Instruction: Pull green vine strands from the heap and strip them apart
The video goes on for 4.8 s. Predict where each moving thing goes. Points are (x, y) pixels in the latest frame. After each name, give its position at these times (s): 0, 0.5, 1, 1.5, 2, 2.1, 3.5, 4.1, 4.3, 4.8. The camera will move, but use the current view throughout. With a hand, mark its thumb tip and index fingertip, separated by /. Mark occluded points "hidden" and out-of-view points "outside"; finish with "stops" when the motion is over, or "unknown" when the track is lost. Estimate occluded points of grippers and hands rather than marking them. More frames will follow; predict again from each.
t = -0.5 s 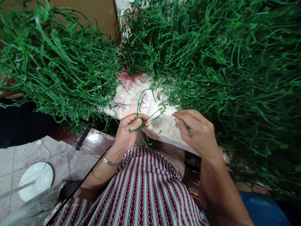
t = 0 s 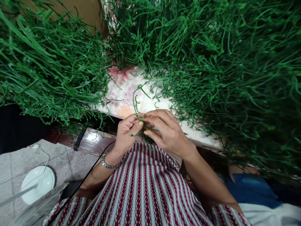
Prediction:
green vine strand: (137, 113) (141, 118) (138, 120) (139, 122) (139, 124) (137, 123) (149, 118) (153, 127) (159, 124) (157, 119)
left hand: (143, 121)/(145, 116) (147, 124)/(146, 123) (146, 125)/(144, 126) (144, 125)/(142, 127) (145, 126)/(141, 133) (140, 123)/(135, 128) (149, 124)/(154, 125) (164, 139)/(167, 141) (165, 135)/(165, 133) (167, 129)/(165, 128)
right hand: (146, 131)/(144, 121) (147, 133)/(147, 129) (145, 134)/(149, 137) (146, 137)/(145, 140) (148, 143)/(145, 146) (149, 149)/(146, 151) (145, 133)/(148, 135) (157, 141)/(160, 142) (158, 140)/(160, 139) (161, 136)/(162, 131)

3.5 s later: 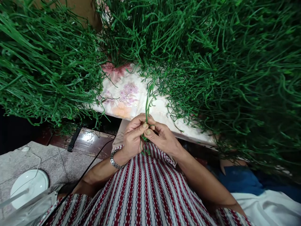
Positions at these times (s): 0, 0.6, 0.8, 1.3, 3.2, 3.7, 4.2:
green vine strand: (147, 116) (152, 126) (157, 122) (155, 117) (160, 119) (154, 117) (156, 111)
left hand: (147, 123)/(152, 123) (163, 138)/(165, 139) (163, 133)/(163, 131) (165, 127)/(163, 126) (149, 129)/(147, 130) (138, 127)/(142, 128) (138, 123)/(143, 126)
right hand: (143, 132)/(146, 133) (155, 139)/(158, 140) (157, 138)/(158, 138) (159, 134)/(159, 130) (204, 175)/(195, 177) unknown

